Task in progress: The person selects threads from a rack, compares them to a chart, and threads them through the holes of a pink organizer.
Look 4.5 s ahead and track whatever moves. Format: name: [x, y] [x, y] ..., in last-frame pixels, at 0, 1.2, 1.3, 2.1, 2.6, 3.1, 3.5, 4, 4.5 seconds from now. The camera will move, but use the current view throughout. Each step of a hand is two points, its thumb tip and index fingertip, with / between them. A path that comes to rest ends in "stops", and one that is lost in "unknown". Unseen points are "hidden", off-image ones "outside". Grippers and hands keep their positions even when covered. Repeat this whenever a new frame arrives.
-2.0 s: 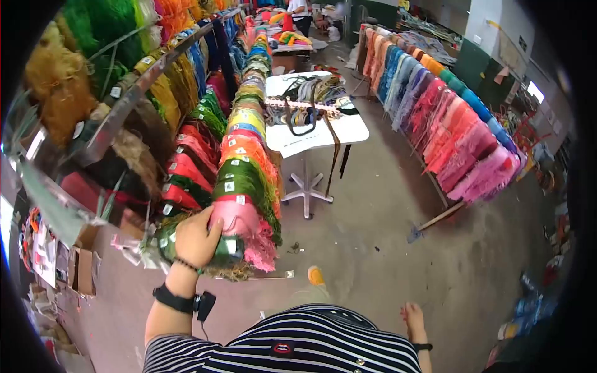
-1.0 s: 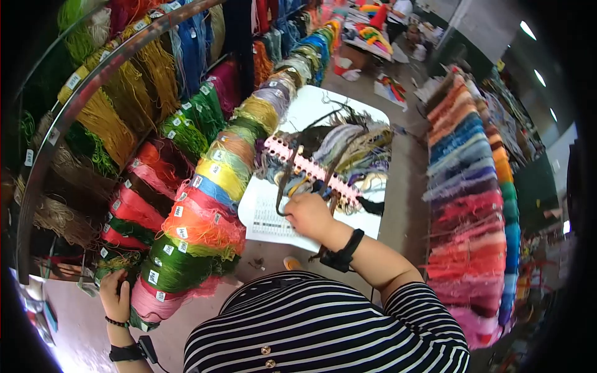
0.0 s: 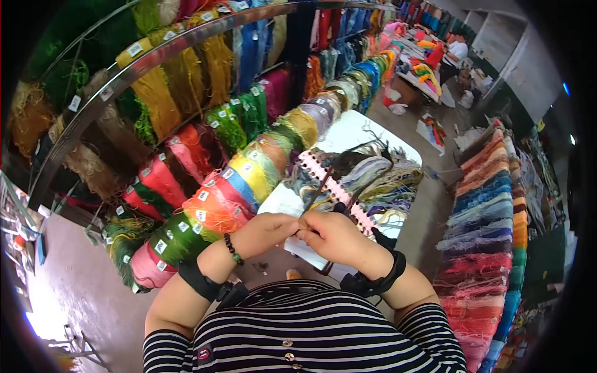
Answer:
dark brown thread bundle: [310, 207] [124, 264] [109, 303] [165, 300] [180, 292] [151, 357] outside [182, 354] outside
printed paper color chart: [287, 207] [287, 207] [287, 207] [287, 207] [287, 207] [287, 207] [287, 207] [290, 235] [301, 234]
left hand: [299, 227]/[304, 233] [151, 292]/[151, 281] [113, 295]/[114, 273] [139, 287]/[158, 284] [81, 312]/[83, 311] outside outside outside/[147, 370] outside

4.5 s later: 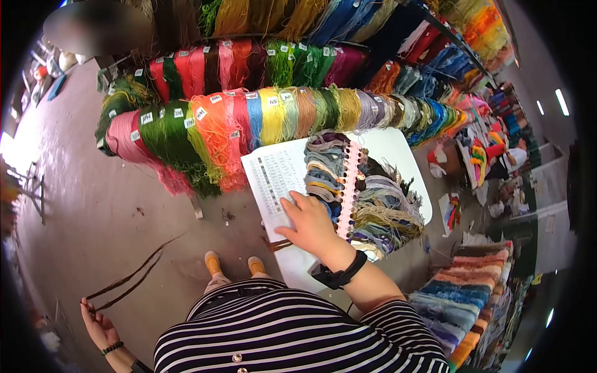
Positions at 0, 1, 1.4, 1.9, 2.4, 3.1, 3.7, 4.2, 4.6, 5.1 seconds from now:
dark brown thread bundle: [123, 284] [153, 316] [158, 317] [160, 316] [164, 305] [166, 307] [164, 306] [168, 308] [164, 300] [166, 292]
pink organizer with threads: [350, 189] [350, 189] [350, 189] [350, 189] [350, 189] [351, 194] [350, 198] stops
printed paper color chart: [278, 191] [298, 199] [296, 200] [295, 196] [295, 197] [302, 214] stops
left hand: [81, 305]/[82, 298] [111, 352]/[110, 343] [115, 351]/[115, 342] [119, 343]/[119, 336] [122, 340]/[124, 333] [124, 327]/[127, 322] [127, 328]/[130, 324] [125, 327]/[128, 323] [122, 319]/[126, 315] [123, 313]/[127, 309]
right hand: [282, 229]/[286, 199] [305, 227]/[300, 193] [305, 225]/[299, 191] [304, 225]/[299, 190] [304, 224]/[301, 191] [347, 224]/[354, 211] [349, 230]/[360, 217] [351, 234]/[363, 222] [352, 236]/[361, 237] [351, 235]/[360, 236]

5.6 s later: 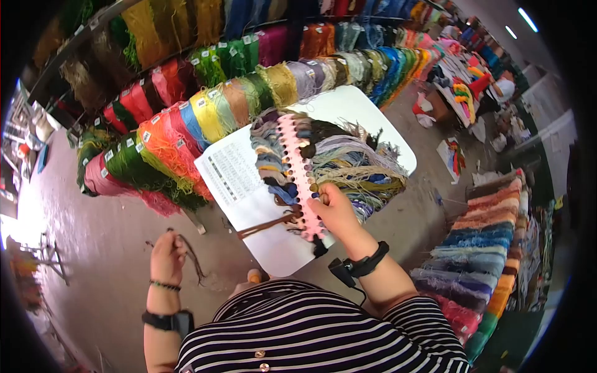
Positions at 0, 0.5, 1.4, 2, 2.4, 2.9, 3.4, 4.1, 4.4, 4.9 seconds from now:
dark brown thread bundle: [187, 245] hidden hidden hidden hidden hidden hidden hidden [231, 252] [231, 254]
pink organizer with threads: [300, 175] [381, 215] [484, 245] [490, 271] [492, 272] [491, 267] [479, 265] [476, 266] [467, 262] [447, 261]
printed paper color chart: [244, 186] [255, 189] [259, 189] [263, 192] [259, 188] [254, 184] [253, 186] [252, 184] [257, 197] [268, 207]
white rolling table: [306, 175] [306, 175] [306, 175] [306, 175] [306, 175] [306, 175] [306, 175] [306, 175] [315, 169] [297, 163]
left hand: [168, 232]/[175, 234] [221, 200]/[225, 205] [215, 188]/[218, 199] [222, 192]/[225, 200] [219, 189]/[222, 196] [218, 188]/[217, 194] [216, 189]/[217, 193] [214, 189]/[213, 197] [202, 203]/[209, 211] [232, 215]/[229, 214]
right hand: [309, 201]/[318, 196] [386, 250]/[387, 242] [481, 277]/[480, 265] [483, 303]/[484, 290] [484, 304]/[485, 291] [483, 300]/[484, 288] [470, 303]/[472, 293] [466, 307]/[468, 295] [461, 305]/[463, 294] [448, 303]/[449, 292]

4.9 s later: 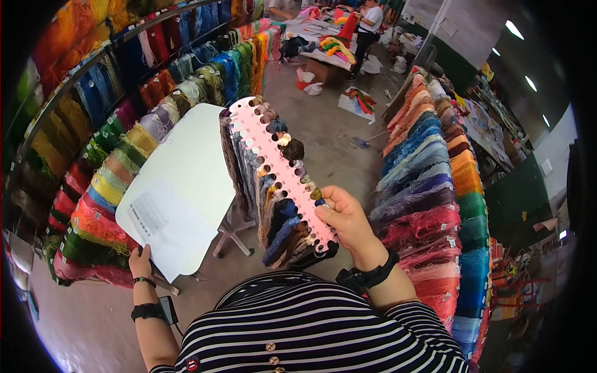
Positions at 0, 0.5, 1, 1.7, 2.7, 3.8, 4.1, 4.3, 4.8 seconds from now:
dark brown thread bundle: [162, 277] [159, 271] [171, 274] [127, 270] [189, 140] [154, 197] [172, 195] [184, 195] [207, 193]
pink organizer with threads: [284, 173] [262, 191] [240, 181] [137, 122] [165, 175] [165, 175] [165, 175] [165, 175] [171, 178]
printed paper color chart: [166, 227] [167, 218] [167, 218] [167, 218] [168, 225] [149, 217] [155, 210] [158, 220] [170, 246]
white rolling table: [185, 186] [188, 185] [192, 187] [201, 189] stops
left hand: [145, 245]/[146, 247] [138, 252]/[142, 260] [151, 244]/[149, 255] [114, 270]/[121, 272] [151, 239]/[144, 248] [125, 209]/[130, 214] [121, 206]/[121, 203] [132, 226]/[139, 219] [149, 258]/[147, 257]
right hand: [318, 208]/[311, 197] [298, 217]/[290, 207] [282, 208]/[277, 197] [159, 128]/[156, 126] [191, 76]/[187, 78] [154, 213]/[152, 205] [156, 204]/[150, 206] [160, 200]/[156, 207] [186, 178]/[194, 173]

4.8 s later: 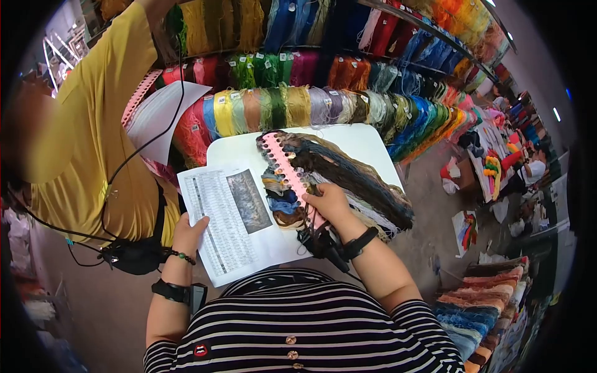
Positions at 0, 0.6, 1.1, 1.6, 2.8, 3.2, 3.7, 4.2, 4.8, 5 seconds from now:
dark brown thread bundle: [310, 228] [342, 234] [343, 237] [342, 238] [305, 228] [313, 222] [451, 195] [331, 156] [346, 159] [343, 156]
pink organizer with threads: [293, 179] [328, 178] [327, 180] [325, 179] [291, 185] [291, 191] stops
printed paper color chart: [233, 222] [253, 207] [248, 204] [250, 203] [250, 214] [248, 213] [249, 211] [248, 204] stops
left hand: [205, 219]/[204, 213] [227, 200]/[219, 195] [221, 204]/[206, 188] [224, 215]/[219, 198] [215, 243]/[208, 225] [216, 245]/[207, 224] [216, 243]/[208, 223] [193, 229]/[189, 218] [159, 60]/[156, 56] [160, 39]/[149, 32]
right hand: [307, 196]/[316, 198] [345, 210]/[344, 206] [345, 214]/[344, 211] [345, 213]/[344, 209] [301, 203]/[302, 200] [356, 194]/[349, 196] unknown

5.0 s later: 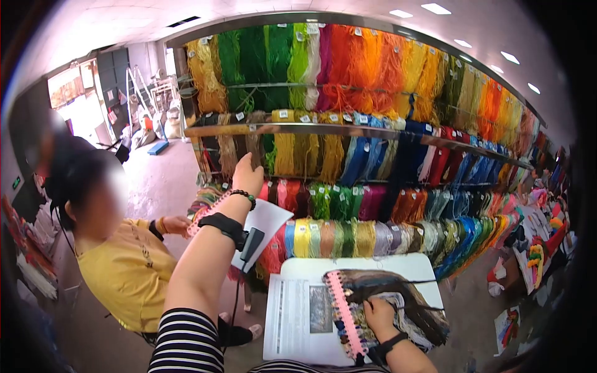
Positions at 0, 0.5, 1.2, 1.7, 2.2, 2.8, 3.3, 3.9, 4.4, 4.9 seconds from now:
dark brown thread bundle: [396, 287] [386, 286] [382, 288] stops
left hand: [259, 166]/[248, 152] [234, 149]/[224, 137] [226, 146]/[224, 145] [227, 145]/[225, 145] [224, 149]/[226, 148] [228, 148]/[225, 149] [226, 150]/[226, 150] [222, 151]/[224, 150] [222, 154]/[223, 153] [224, 149]/[221, 146]

